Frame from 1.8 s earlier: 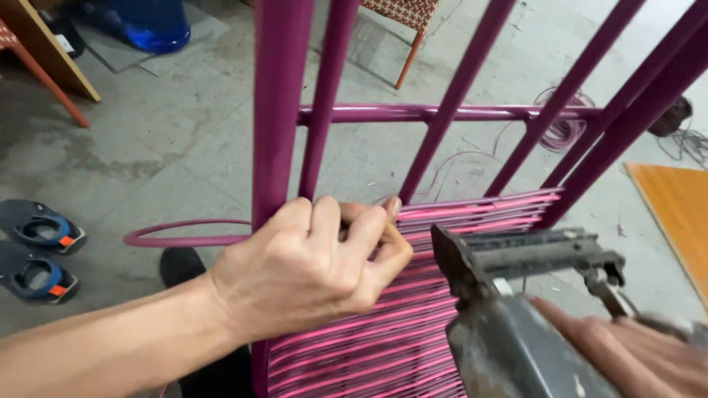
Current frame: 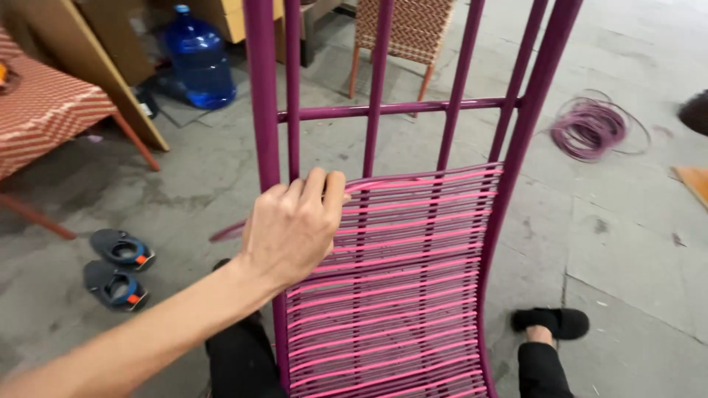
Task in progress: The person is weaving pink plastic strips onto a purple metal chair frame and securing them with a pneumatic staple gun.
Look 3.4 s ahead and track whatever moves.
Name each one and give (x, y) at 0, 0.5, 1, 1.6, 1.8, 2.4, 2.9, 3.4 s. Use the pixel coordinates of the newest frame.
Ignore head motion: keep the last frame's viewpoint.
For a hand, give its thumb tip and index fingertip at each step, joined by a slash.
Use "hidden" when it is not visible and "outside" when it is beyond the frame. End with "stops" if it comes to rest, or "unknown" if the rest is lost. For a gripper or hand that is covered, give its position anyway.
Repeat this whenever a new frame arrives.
pink and purple plastic strips: (347, 190) (237, 228) (205, 215) (214, 206) (228, 208) (247, 215) (219, 208) (218, 221)
left hand: (335, 199)/(327, 193) (247, 233)/(221, 240) (231, 203)/(210, 215) (240, 195)/(217, 206) (236, 202)/(221, 211) (274, 204)/(243, 209) (219, 207)/(201, 164) (242, 183)/(261, 190)

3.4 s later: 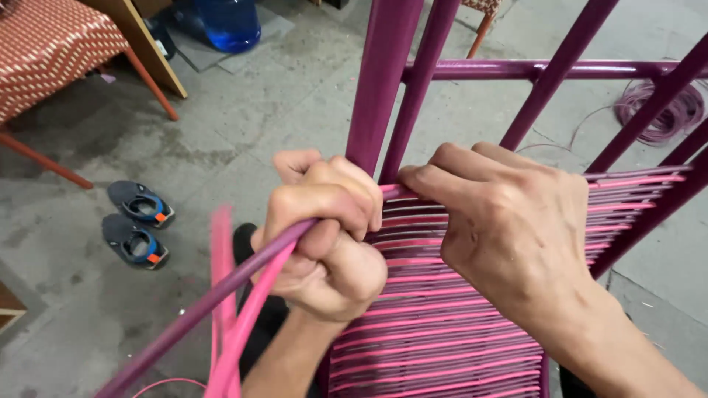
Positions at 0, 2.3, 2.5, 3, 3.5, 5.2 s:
pink and purple plastic strips: (282, 245) (365, 267) (356, 260) (360, 250) (358, 247) (337, 277)
pneumatic staple gun: hidden hidden (508, 299) (492, 286) (490, 289) hidden
left hand: (339, 208)/(355, 212) (398, 208)/(392, 217) (390, 204)/(378, 207) (411, 211)/(376, 206) (416, 208)/(378, 203) (379, 228)/(385, 238)

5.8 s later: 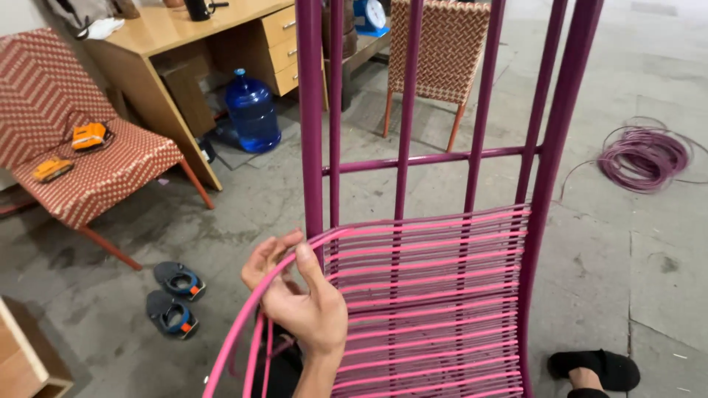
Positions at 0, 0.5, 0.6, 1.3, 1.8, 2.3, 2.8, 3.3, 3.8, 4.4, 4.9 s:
pink and purple plastic strips: (265, 283) (225, 333) (200, 345) (245, 275) (241, 284) (238, 284) (244, 291) (239, 263) (306, 242) (290, 223) (291, 221)
yellow-handled cutting shears: hidden hidden hidden hidden (385, 295) (359, 278) (356, 272) (396, 327) (429, 371) (379, 272) (374, 264)
left hand: (303, 247)/(288, 239) (263, 284)/(253, 270) (242, 304)/(241, 274) (300, 241)/(307, 232) (299, 241)/(304, 235) (294, 240)/(300, 234) (292, 238)/(294, 233) (294, 246)/(289, 229) (327, 256)/(324, 232) (333, 255)/(312, 232) (332, 251)/(312, 227)

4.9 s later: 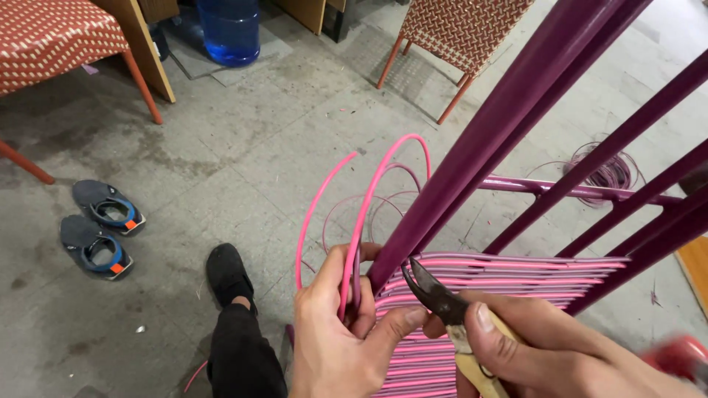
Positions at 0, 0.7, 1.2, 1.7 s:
pink and purple plastic strips: (356, 238) (365, 217) (361, 256) (391, 275)
left hand: (428, 312)/(388, 255) (382, 318)/(388, 250) (413, 318)/(392, 280) (442, 355)/(420, 296)
right hand: (469, 313)/(452, 325) (475, 284)/(464, 319) unknown

